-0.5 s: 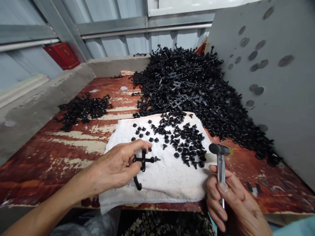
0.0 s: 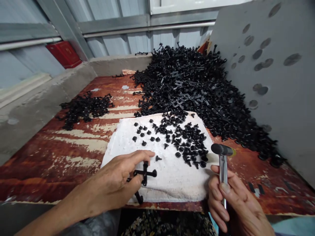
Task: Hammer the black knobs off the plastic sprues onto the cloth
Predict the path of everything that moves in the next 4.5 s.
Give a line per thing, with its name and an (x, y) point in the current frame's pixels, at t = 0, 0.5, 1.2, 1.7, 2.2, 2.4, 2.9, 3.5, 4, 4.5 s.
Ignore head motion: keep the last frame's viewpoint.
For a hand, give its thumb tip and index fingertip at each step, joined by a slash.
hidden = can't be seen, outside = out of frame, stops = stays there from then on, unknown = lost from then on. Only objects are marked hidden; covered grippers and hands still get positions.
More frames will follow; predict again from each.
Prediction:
small mallet with yellow and black head: (223, 173) (224, 174) (221, 175) (221, 175) (221, 175) (221, 175) (221, 175) (211, 176) (149, 152) (139, 156)
black plastic cross-linked sprue: (143, 177) (133, 175) (118, 172) stops
right hand: (217, 178)/(212, 169) (218, 179)/(212, 169) (214, 181)/(211, 172) (214, 182)/(211, 171) (215, 182)/(211, 172) (215, 182)/(211, 171) (214, 181)/(211, 172) (207, 183)/(200, 172) (166, 171)/(141, 144) (164, 172)/(135, 151)

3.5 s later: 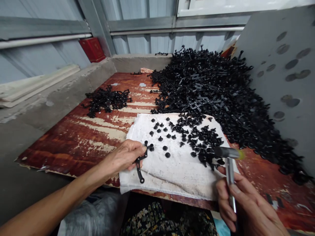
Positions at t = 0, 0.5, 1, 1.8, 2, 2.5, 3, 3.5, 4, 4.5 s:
small mallet with yellow and black head: (230, 177) (172, 144) (161, 147) (165, 147) (172, 145) (186, 150) (198, 157) stops
black plastic cross-linked sprue: (140, 159) (139, 158) (138, 159) (148, 172) (155, 166) (155, 161) (157, 155) stops
left hand: (150, 148)/(140, 161) (146, 147)/(137, 156) (146, 148)/(137, 157) (158, 163)/(146, 171) (156, 156)/(152, 152) (167, 154)/(154, 154) (169, 155)/(155, 149) (169, 153)/(156, 148) (168, 152)/(157, 149) (166, 151)/(158, 150)
right hand: (227, 183)/(218, 173) (186, 164)/(168, 136) (184, 166)/(159, 141) (162, 154)/(167, 159) (167, 154)/(171, 160) (178, 155)/(180, 162) (193, 160)/(192, 165) stops

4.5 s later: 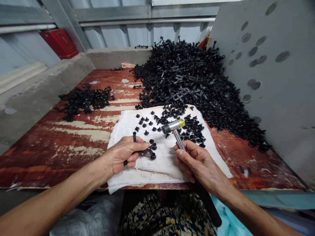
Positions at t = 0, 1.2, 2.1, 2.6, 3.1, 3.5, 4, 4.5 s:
small mallet with yellow and black head: (180, 144) (173, 140) (178, 147) (181, 144) (182, 145) (182, 145) (182, 144) (167, 134)
black plastic cross-linked sprue: (144, 150) (144, 153) (142, 153) (147, 161) (145, 157) stops
left hand: (151, 145)/(143, 145) (149, 144)/(141, 146) (145, 142)/(142, 148) (155, 148)/(145, 151) (154, 145)/(142, 154) (153, 146)/(142, 155) (152, 146)/(141, 155) (150, 145)/(141, 153)
right hand: (175, 148)/(176, 152) (189, 161)/(170, 136) (186, 156)/(174, 139) (187, 150)/(176, 137) (187, 151)/(176, 137) (187, 151)/(176, 138) (187, 152)/(176, 137) (181, 149)/(164, 129)

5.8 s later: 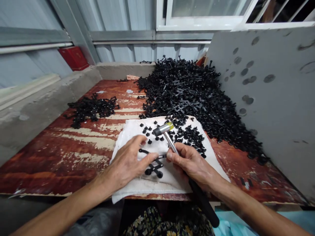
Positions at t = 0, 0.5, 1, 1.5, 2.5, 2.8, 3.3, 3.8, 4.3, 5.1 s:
small mallet with yellow and black head: (173, 147) (171, 148) (177, 151) (177, 151) (175, 151) (165, 138) (155, 138) (157, 137) (173, 145) hidden
black plastic cross-linked sprue: (155, 162) (150, 154) (148, 148) (148, 149) (147, 152) (147, 153) (146, 153) (146, 153) (134, 153) hidden
left hand: (154, 153)/(148, 150) (153, 148)/(143, 157) (150, 141)/(140, 152) (149, 140)/(139, 152) (151, 145)/(137, 151) (151, 145)/(138, 152) (150, 146)/(137, 153) (148, 146)/(137, 153) (147, 143)/(142, 149) (152, 102)/(149, 101)
right hand: (165, 152)/(170, 159) (166, 152)/(170, 161) (174, 154)/(173, 161) (175, 154)/(174, 161) (175, 155)/(170, 157) (173, 149)/(161, 132) (174, 151)/(156, 134) (174, 150)/(158, 134) (172, 147)/(169, 137) unknown

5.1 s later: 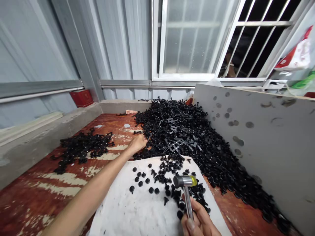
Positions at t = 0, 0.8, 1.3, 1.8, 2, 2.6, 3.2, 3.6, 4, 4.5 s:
small mallet with yellow and black head: hidden hidden (206, 224) (209, 230) (209, 230) (199, 222) (197, 219) (196, 220) (198, 219) (173, 215)
black plastic cross-linked sprue: hidden (141, 141) (171, 230) (186, 225) (181, 221) (117, 209) (119, 210) (120, 209) (121, 209) (117, 207)
left hand: (148, 139)/(145, 138) (146, 137)/(144, 136) (167, 216)/(165, 211) (197, 232)/(184, 226) (188, 229)/(178, 223) (132, 199)/(123, 201) (132, 195)/(128, 203) (132, 195)/(128, 203) (132, 194)/(128, 203) (131, 190)/(120, 211)

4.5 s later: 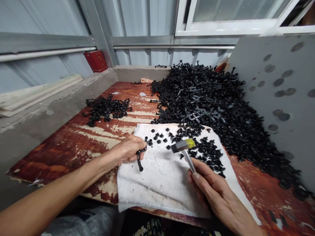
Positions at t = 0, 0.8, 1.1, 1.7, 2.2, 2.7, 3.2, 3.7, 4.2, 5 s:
small mallet with yellow and black head: (190, 164) (160, 135) (156, 139) (167, 152) (175, 149) (179, 153) (187, 158) stops
black plastic cross-linked sprue: (140, 152) (139, 152) (139, 152) (149, 175) (156, 162) (148, 148) (147, 142) stops
left hand: (151, 143)/(143, 155) (148, 146)/(142, 154) (148, 145)/(142, 154) (161, 168)/(149, 179) (157, 151)/(155, 150) (156, 146)/(152, 149) (153, 141)/(151, 143) (154, 140)/(152, 141) stops
right hand: (191, 171)/(183, 160) (176, 155)/(157, 132) (174, 153)/(157, 132) (161, 153)/(168, 159) (167, 151)/(172, 157) (172, 154)/(174, 161) (181, 160)/(180, 163) stops

